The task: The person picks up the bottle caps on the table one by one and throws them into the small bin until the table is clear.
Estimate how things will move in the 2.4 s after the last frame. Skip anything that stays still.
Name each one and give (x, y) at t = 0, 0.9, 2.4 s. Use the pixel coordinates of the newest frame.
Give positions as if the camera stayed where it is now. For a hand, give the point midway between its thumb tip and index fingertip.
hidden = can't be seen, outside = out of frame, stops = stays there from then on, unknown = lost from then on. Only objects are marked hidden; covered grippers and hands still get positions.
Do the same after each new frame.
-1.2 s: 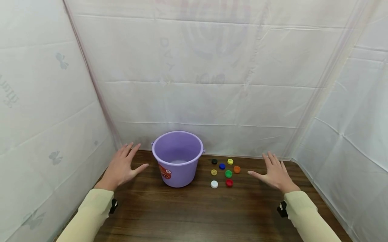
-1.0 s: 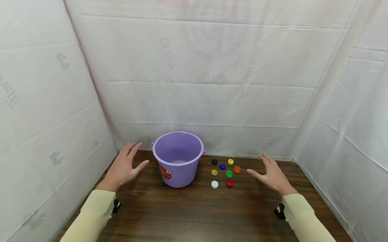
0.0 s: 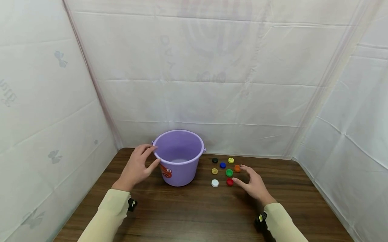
left hand: (153, 155) (160, 161) (161, 165)
right hand: (232, 173) (225, 180) (225, 183)

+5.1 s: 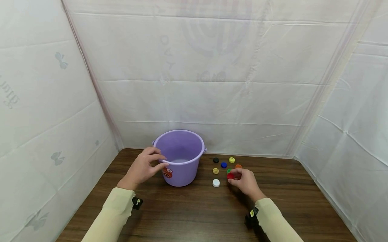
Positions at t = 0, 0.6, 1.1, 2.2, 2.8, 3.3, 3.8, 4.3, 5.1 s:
red bottle cap: (230, 177) (229, 172) (227, 169) (222, 159) (218, 155) (215, 153) (212, 151) (207, 145) (198, 142)
right hand: (225, 178) (223, 174) (221, 170) (215, 160) (212, 157) (209, 154) (206, 152) (201, 146) (192, 143)

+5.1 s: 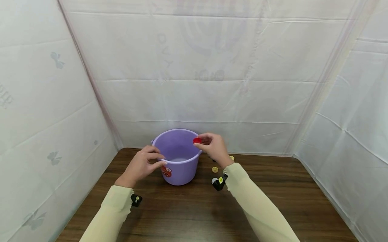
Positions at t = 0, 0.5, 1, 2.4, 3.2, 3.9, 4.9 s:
right hand: (191, 142) (187, 142) (185, 141) (184, 138) (187, 139) (191, 141) (199, 147)

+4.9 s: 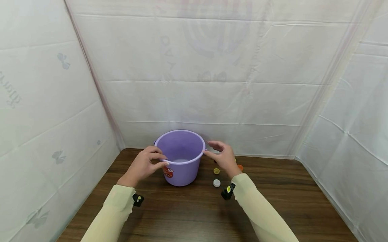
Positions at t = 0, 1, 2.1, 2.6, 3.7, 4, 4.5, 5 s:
right hand: (201, 148) (206, 157) (208, 170) (209, 175) (210, 181) stops

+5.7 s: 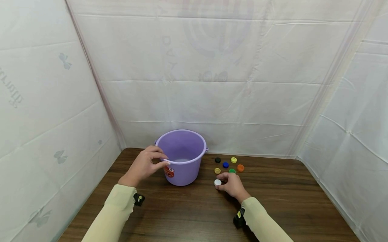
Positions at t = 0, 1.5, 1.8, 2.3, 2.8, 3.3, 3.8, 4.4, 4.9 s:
white bottle cap: (218, 182) (216, 180) (216, 178) (215, 175) (215, 170) (214, 167) (212, 164) (209, 157) (208, 152)
right hand: (211, 184) (210, 181) (210, 180) (209, 176) (209, 172) (208, 169) (206, 166) (203, 159) (201, 153)

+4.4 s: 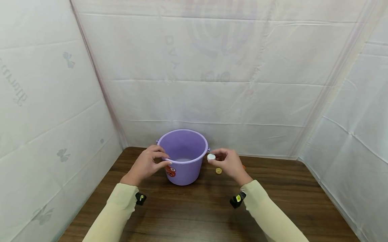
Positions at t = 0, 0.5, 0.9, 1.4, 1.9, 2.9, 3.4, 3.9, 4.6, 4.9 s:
white bottle cap: (211, 157) (210, 152) (207, 149) (204, 146) (201, 144) (195, 141) (195, 142) (194, 142) (193, 143) (192, 156)
right hand: (204, 159) (203, 153) (200, 150) (197, 147) (194, 145) (189, 143) stops

